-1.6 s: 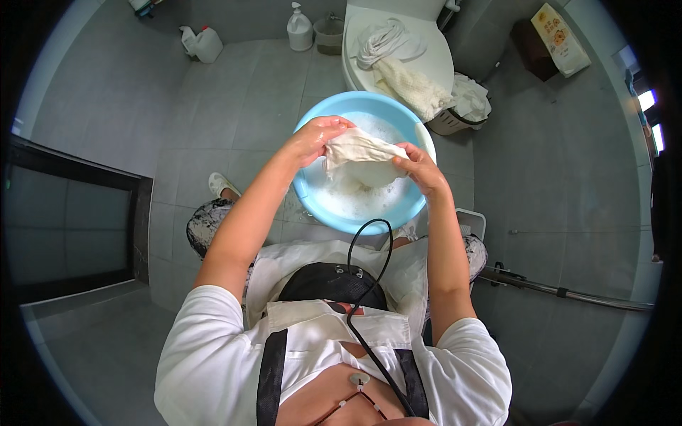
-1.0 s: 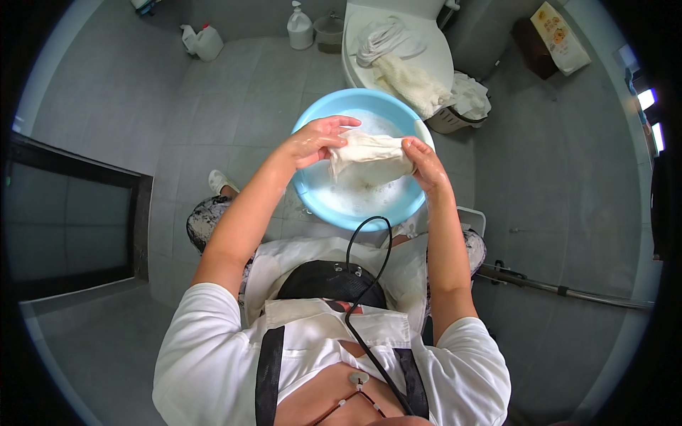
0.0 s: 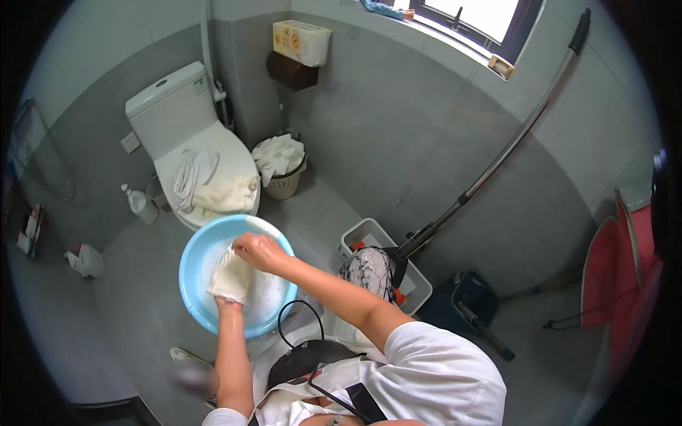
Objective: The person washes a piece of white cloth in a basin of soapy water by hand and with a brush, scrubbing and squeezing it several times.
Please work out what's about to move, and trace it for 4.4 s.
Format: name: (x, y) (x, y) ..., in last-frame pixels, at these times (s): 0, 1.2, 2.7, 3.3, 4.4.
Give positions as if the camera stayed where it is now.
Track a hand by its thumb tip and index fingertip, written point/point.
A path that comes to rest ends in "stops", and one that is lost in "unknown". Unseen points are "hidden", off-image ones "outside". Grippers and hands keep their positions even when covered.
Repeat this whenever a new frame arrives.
small brown cardboard box: (500, 67) (500, 67) (487, 61) (344, 114) (393, 181)
left hand: (220, 266)/(230, 253) (333, 121)/(340, 121) (428, 90)/(439, 101) (314, 104)/(338, 109) (334, 164)/(348, 173)
right hand: (241, 253)/(238, 248) (411, 130)/(413, 118) (504, 75)/(504, 70) (379, 125)/(372, 119) (420, 176)/(419, 173)

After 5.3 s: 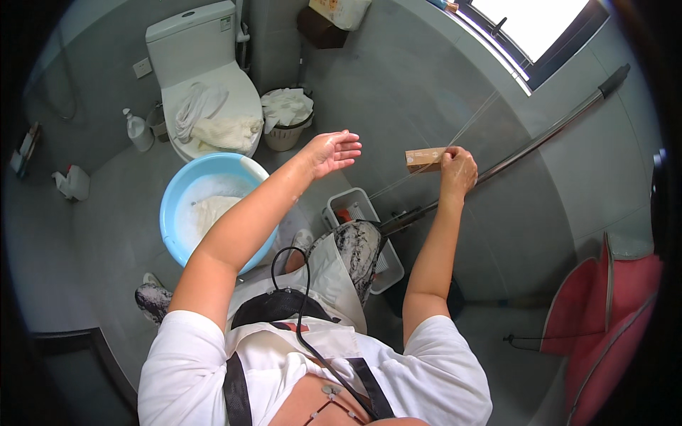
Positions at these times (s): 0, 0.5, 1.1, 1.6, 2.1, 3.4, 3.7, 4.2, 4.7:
small brown cardboard box: (425, 160) (440, 183) (474, 212) (316, 130) (253, 102) (237, 116) (223, 134) (201, 185) (188, 190)
cream knitted cloth: (226, 133) (226, 133) (226, 133) (232, 130) (233, 145) (215, 137) (208, 139) stops
left hand: (347, 130)/(356, 139) (355, 137)/(363, 142) (298, 154)/(301, 157) (242, 148)/(229, 130) (213, 145)/(219, 138) (215, 151)/(211, 141) (198, 151)/(206, 148) (230, 187)/(189, 159) (150, 176)/(171, 166)
right hand: (452, 153)/(450, 152) (464, 181)/(464, 177) (491, 194)/(490, 192) (345, 116)/(339, 112) (267, 110)/(265, 108) (255, 117)/(254, 122) (249, 143)/(247, 148) (222, 201)/(209, 200) (231, 189)/(224, 200)

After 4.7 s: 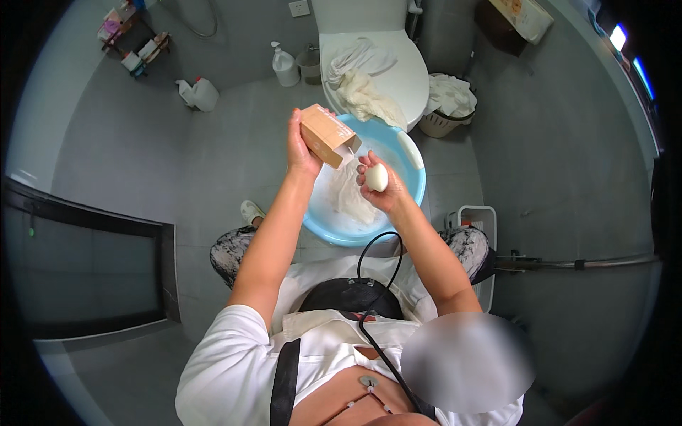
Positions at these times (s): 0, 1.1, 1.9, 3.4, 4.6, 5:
white cloth: (350, 194) (350, 194) (354, 187) (329, 167) (329, 176) (330, 174)
small brown cardboard box: (328, 135) (404, 91) stops
white soap bar: (376, 177) (422, 128) (406, 173) (389, 153) hidden hidden
left hand: (294, 110)/(320, 108) (332, 156)/(338, 154) (334, 175)/(332, 168) (368, 136)/(377, 135) (371, 164)/(378, 151) (368, 159)/(373, 146)
right hand: (372, 151)/(361, 158) (420, 106)/(416, 113) (394, 156)/(395, 143) (377, 132)/(377, 128) (355, 151)/(350, 138) (345, 163)/(339, 149)

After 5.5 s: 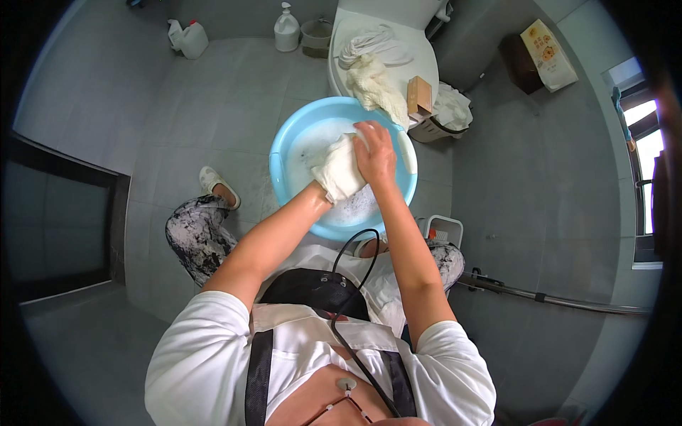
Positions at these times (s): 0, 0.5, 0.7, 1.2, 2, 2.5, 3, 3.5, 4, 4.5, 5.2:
white cloth: (340, 169) (346, 161) (344, 151) (363, 152) (338, 153) (335, 138) (332, 138) (336, 139) (348, 135) (346, 145) (341, 138)
white soap bar: hidden (416, 141) (367, 166) hidden hidden hidden (342, 149) (350, 148) (360, 147) hidden hidden
left hand: (349, 145)/(368, 143) (354, 134)/(372, 131) (363, 126)/(377, 132) (353, 186)/(354, 190) (343, 129)/(362, 121) (329, 115)/(345, 115) (324, 118)/(340, 117) (352, 132)/(364, 132) (356, 125)/(364, 128) (350, 131)/(361, 133) (335, 125)/(348, 129)
right hand: (348, 150)/(347, 134) (402, 134)/(420, 128) (379, 145)/(378, 140) (375, 132)/(364, 128) (349, 140)/(354, 122) (353, 152)/(352, 134) (363, 154)/(358, 156) (352, 141)/(357, 140) (372, 150)/(360, 135) (356, 152)/(348, 135) (351, 160)/(341, 144)

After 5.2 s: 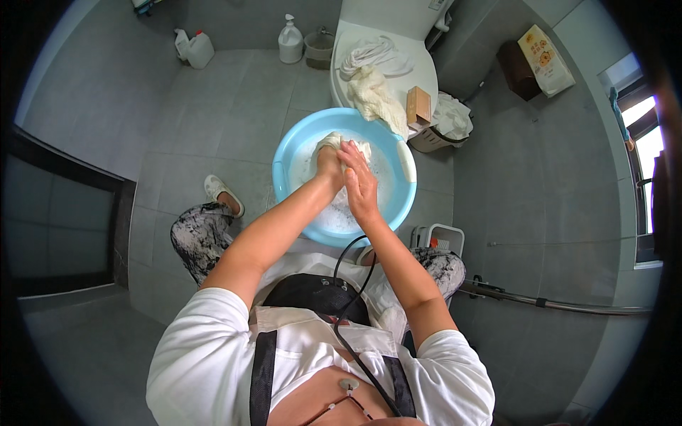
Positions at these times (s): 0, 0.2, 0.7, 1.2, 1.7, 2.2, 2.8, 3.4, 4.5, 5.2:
white cloth: (341, 147) (349, 152) (357, 151) (357, 166) (368, 179) (355, 158) (342, 159) (358, 150) (335, 173) (330, 151)
white soap bar: hidden hidden hidden (379, 148) (400, 154) (405, 145) hidden hidden hidden (376, 150)
left hand: (335, 135)/(348, 138) (345, 135)/(359, 138) (341, 136)/(358, 135) (354, 153)/(365, 150) (353, 169)/(364, 144) (323, 130)/(352, 126) (342, 131)/(365, 135) (335, 132)/(364, 134) (330, 143)/(360, 144) (343, 140)/(349, 128)
right hand: (350, 168)/(340, 152) (360, 157)/(351, 142) (380, 150)/(375, 141) (375, 154)/(384, 138) (405, 149)/(397, 142) (397, 147)/(410, 134) (355, 150)/(362, 129) (325, 175)/(325, 159) (354, 145)/(361, 125) (361, 160)/(363, 142)

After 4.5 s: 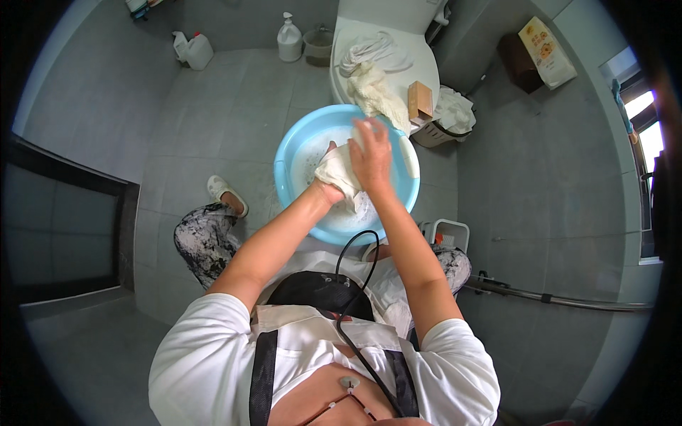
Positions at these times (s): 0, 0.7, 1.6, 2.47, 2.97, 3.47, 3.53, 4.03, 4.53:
white cloth: (338, 170) (331, 149) (323, 152) (339, 147) (329, 145) (341, 148) (342, 149) (336, 147) (325, 149)
white soap bar: hidden (378, 147) hidden (324, 141) hidden hidden hidden hidden hidden
left hand: (332, 141)/(362, 141) (344, 138)/(350, 125) (329, 132)/(352, 125) (326, 131)/(336, 127) (344, 130)/(349, 131) (344, 134)/(363, 128) (343, 138)/(358, 128) (362, 145)/(357, 119) (335, 122)/(343, 114)
right hand: (355, 142)/(362, 122) (363, 157)/(365, 139) (342, 148)/(340, 127) (376, 156)/(376, 146) (346, 165)/(343, 144) (362, 146)/(364, 120) (364, 145)/(365, 119) (359, 150)/(358, 122) (350, 170)/(338, 153)

